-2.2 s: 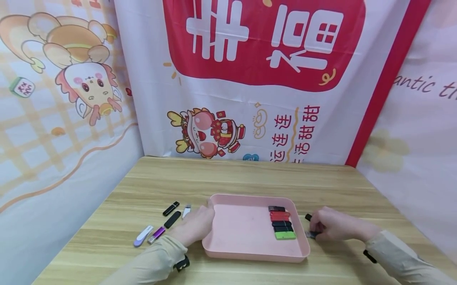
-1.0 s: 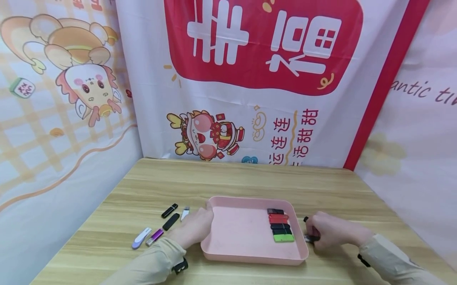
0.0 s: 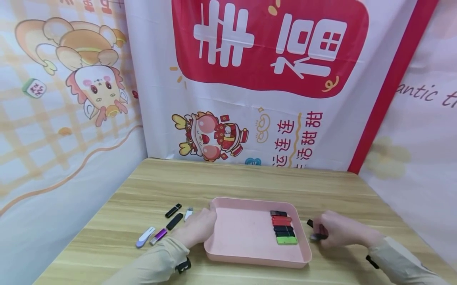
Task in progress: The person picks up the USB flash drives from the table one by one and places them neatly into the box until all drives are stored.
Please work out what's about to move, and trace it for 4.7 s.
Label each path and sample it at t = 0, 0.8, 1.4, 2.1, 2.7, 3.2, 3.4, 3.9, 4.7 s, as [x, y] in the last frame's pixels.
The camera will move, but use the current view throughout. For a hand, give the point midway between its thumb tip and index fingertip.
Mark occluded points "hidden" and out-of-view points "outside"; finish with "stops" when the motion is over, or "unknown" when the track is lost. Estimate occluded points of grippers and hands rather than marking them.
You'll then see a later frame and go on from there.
gray USB flash drive: [317, 237] [319, 222] [310, 217] [298, 221] [291, 226] [292, 239] [292, 240] [290, 244] [288, 245]
right hand: [315, 238] [316, 225] [305, 219] [291, 223] [288, 229] [290, 242] [290, 242] [287, 245] [285, 245]

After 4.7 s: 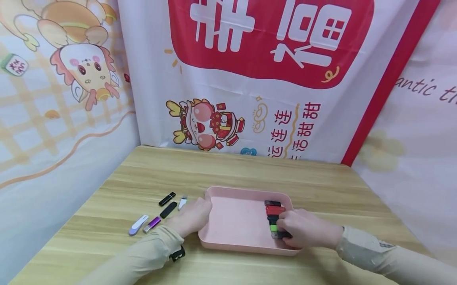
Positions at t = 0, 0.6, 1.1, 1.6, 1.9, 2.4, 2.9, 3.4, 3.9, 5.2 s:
right hand: [279, 236] [288, 200] [304, 202] [308, 210] [309, 214] [307, 217] stops

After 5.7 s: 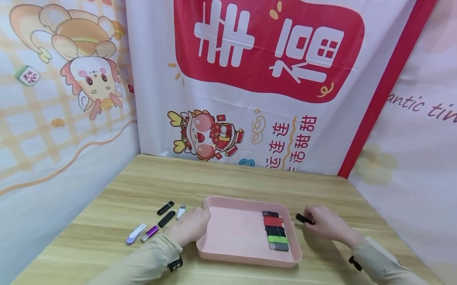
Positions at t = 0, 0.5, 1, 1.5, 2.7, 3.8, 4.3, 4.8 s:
wide black USB flash drive: [304, 219] [304, 215] [303, 212] [302, 213] [281, 227] [280, 249] stops
right hand: [301, 222] [301, 218] [298, 215] [298, 215] [279, 227] [279, 249] [278, 244] [285, 208]

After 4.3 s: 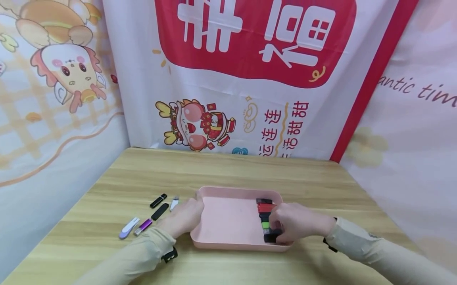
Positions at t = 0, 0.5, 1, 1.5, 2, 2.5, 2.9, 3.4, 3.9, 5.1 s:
left hand: [195, 198] [194, 199] [196, 200] [196, 200] [195, 196] [163, 176] [155, 189] [157, 195] [155, 200] [154, 202]
right hand: [271, 232] [278, 197] [283, 212] [279, 208] [277, 211] [277, 214] [281, 215] stops

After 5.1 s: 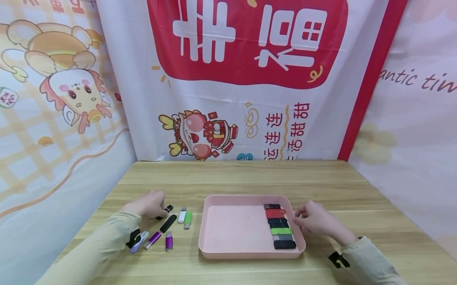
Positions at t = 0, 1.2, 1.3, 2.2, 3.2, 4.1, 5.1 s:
black USB flash drive with silver band: [166, 211] [166, 210] [166, 210] [185, 199] [211, 199] [220, 206] [220, 207]
left hand: [160, 213] [157, 211] [157, 211] [176, 203] [204, 203] [215, 208] [216, 205]

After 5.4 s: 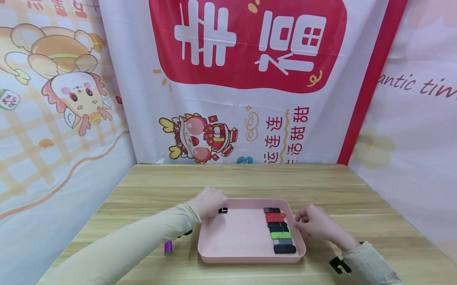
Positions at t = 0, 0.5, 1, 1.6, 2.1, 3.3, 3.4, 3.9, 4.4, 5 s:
left hand: [215, 206] [213, 206] [202, 192] [179, 211] [174, 213] [163, 227] stops

